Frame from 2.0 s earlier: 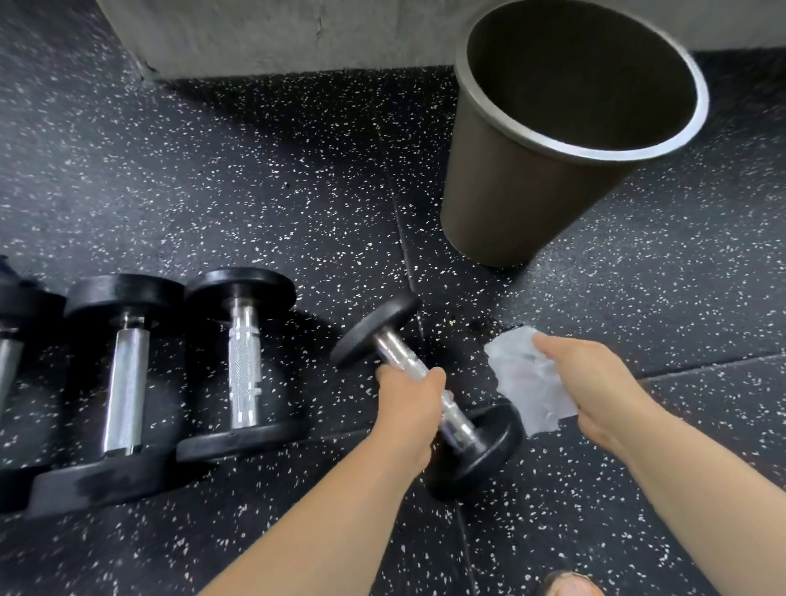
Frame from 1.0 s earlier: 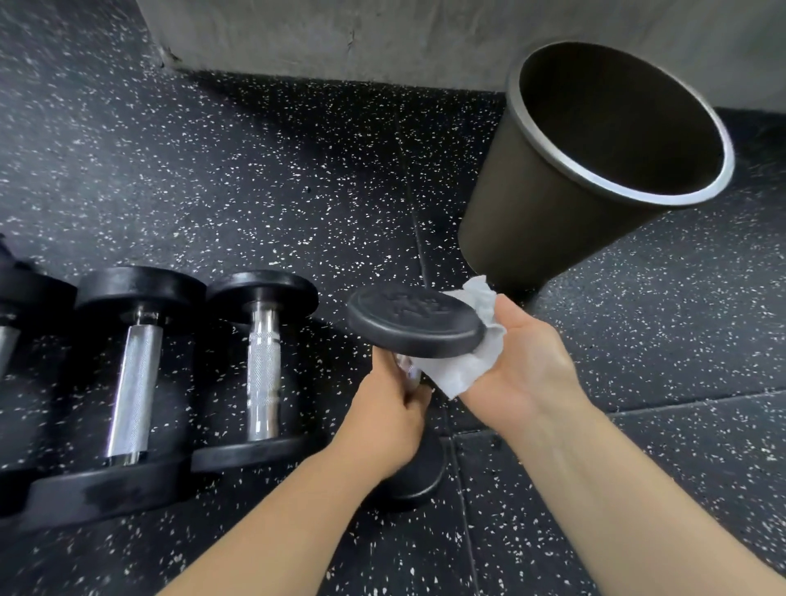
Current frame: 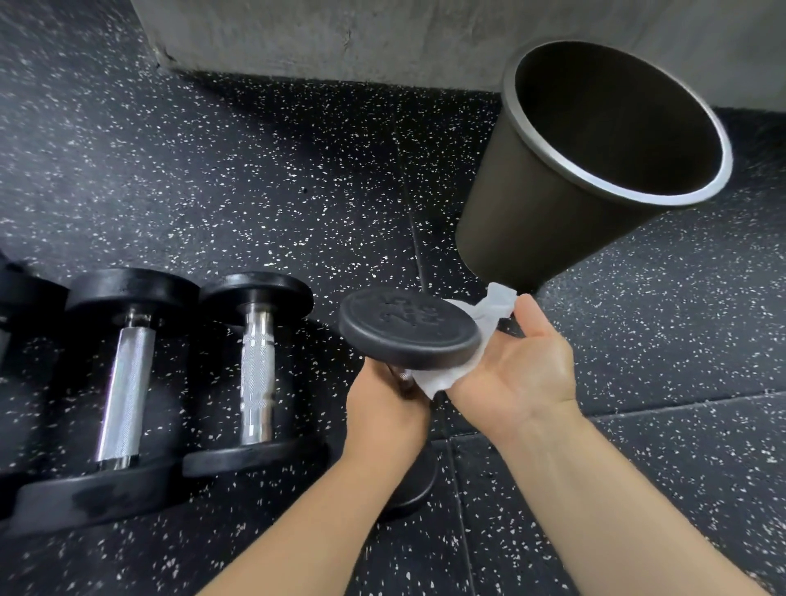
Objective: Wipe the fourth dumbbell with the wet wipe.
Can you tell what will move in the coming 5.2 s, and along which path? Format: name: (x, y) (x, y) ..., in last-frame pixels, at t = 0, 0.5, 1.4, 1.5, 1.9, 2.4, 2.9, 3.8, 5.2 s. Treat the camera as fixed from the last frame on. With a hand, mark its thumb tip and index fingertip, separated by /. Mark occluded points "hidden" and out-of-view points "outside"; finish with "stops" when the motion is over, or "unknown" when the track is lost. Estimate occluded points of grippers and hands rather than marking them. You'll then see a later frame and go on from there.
white wet wipe: (476, 334) (491, 356) (491, 322) (491, 323) (495, 323) (496, 346) (499, 365) (478, 345) (485, 367)
left hand: (425, 370)/(416, 367) (422, 391)/(422, 389) (459, 385)/(445, 377) (452, 377)/(435, 385) (444, 382)/(432, 384) (438, 365)/(420, 365) (422, 393)/(419, 389) (443, 396)/(426, 408) (445, 381)/(427, 391)
right hand: (514, 293)/(488, 294) (559, 300)/(554, 315) (528, 286)/(445, 285) (536, 286)/(461, 288) (529, 283)/(463, 282) (559, 286)/(522, 320) (558, 291)/(482, 304) (521, 289)/(424, 313) (497, 342)/(512, 361)

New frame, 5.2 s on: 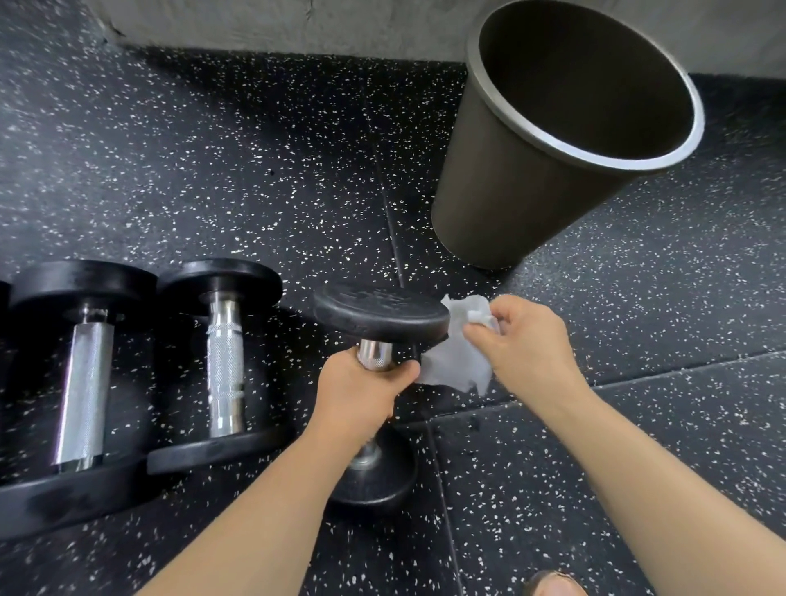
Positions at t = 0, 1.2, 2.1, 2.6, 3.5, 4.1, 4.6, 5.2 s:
small black dumbbell with chrome handle: (371, 393) (381, 393) (387, 410) (389, 412) (401, 383) (394, 383) (381, 375) (380, 386)
white wet wipe: (459, 347) (463, 317) (356, 286) (360, 288) (412, 294) (370, 289) (473, 301) (437, 309)
left hand: (419, 362)/(401, 373) (413, 379)/(397, 383) (413, 406)/(390, 408) (417, 412)/(387, 413) (430, 375)/(416, 369) (417, 372)/(410, 359) (401, 367)/(391, 351) (397, 376)/(389, 364)
right hand: (471, 320)/(486, 339) (458, 336)/(459, 335) (381, 296)/(376, 298) (398, 296)/(388, 303) (441, 313)/(419, 310) (411, 294)/(391, 305) (499, 307)/(481, 287) (449, 297)/(439, 303)

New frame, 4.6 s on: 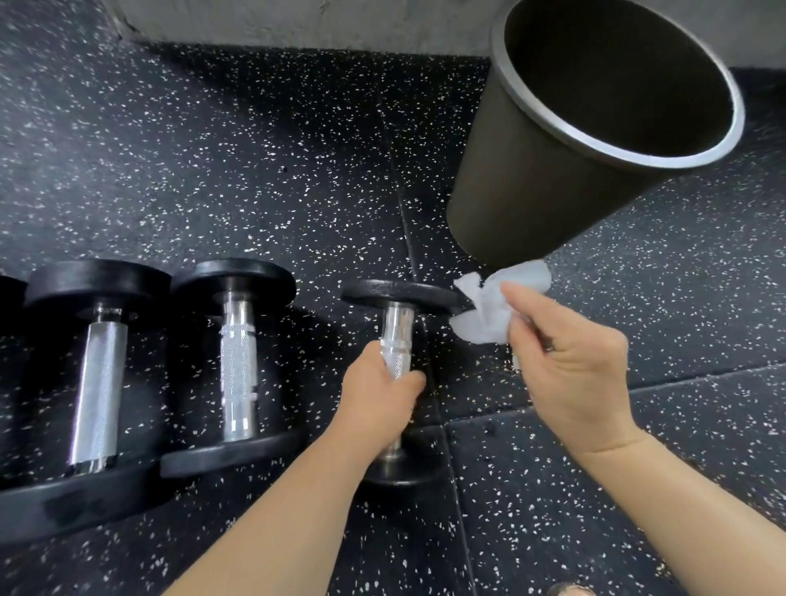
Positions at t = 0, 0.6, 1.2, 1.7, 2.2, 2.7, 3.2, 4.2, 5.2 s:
small black dumbbell with chrome handle: (395, 379) (395, 389) (394, 393) (393, 400) (402, 402) (395, 384) (393, 391) (410, 401) (399, 393)
white wet wipe: (494, 305) (456, 312) (450, 323) (438, 301) (489, 305) (465, 304) (358, 268) (365, 304) (438, 299)
left hand: (417, 371)/(406, 354) (413, 380)/(405, 367) (411, 386)/(407, 375) (416, 393)/(406, 388) (455, 353)/(439, 354) (431, 328)/(420, 321) (427, 332)/(410, 329) (451, 354)/(434, 357) (446, 341)/(434, 317)
right hand: (521, 311)/(503, 290) (469, 300)/(459, 306) (461, 315)/(448, 314) (447, 309)/(426, 297) (495, 316)/(483, 301) (469, 305)/(464, 341) (379, 289)/(343, 287) (366, 292)/(350, 304) (456, 310)/(418, 307)

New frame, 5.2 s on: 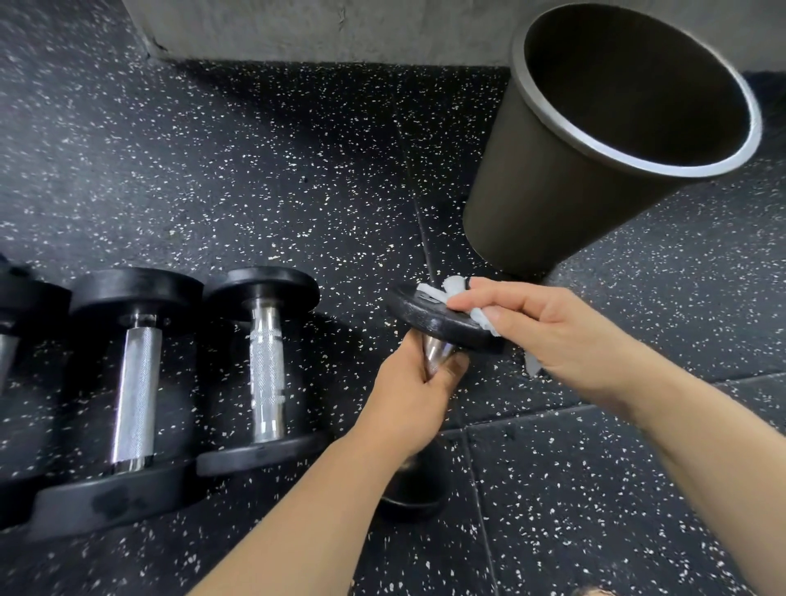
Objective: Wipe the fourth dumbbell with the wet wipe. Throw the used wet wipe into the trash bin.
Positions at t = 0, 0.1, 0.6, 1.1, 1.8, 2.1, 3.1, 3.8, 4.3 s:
small black dumbbell with chrome handle: (425, 396) (424, 395) (422, 396) (418, 393) (415, 385) (402, 377) (391, 347) stops
white wet wipe: (464, 305) (461, 304) (384, 286) (428, 308) (471, 301) (475, 322) (423, 338) (699, 67) (688, 65)
left hand: (469, 345)/(457, 323) (468, 345)/(456, 325) (458, 346)/(443, 337) (456, 338)/(444, 330) (446, 334)/(436, 333) (424, 315)/(415, 330) (390, 324)/(392, 302) outside outside
right hand: (481, 315)/(445, 313) (484, 313)/(444, 307) (412, 298)/(378, 286) (442, 320)/(399, 297) (471, 298)/(451, 308) (483, 319)/(459, 297) (426, 352)/(428, 318) outside outside

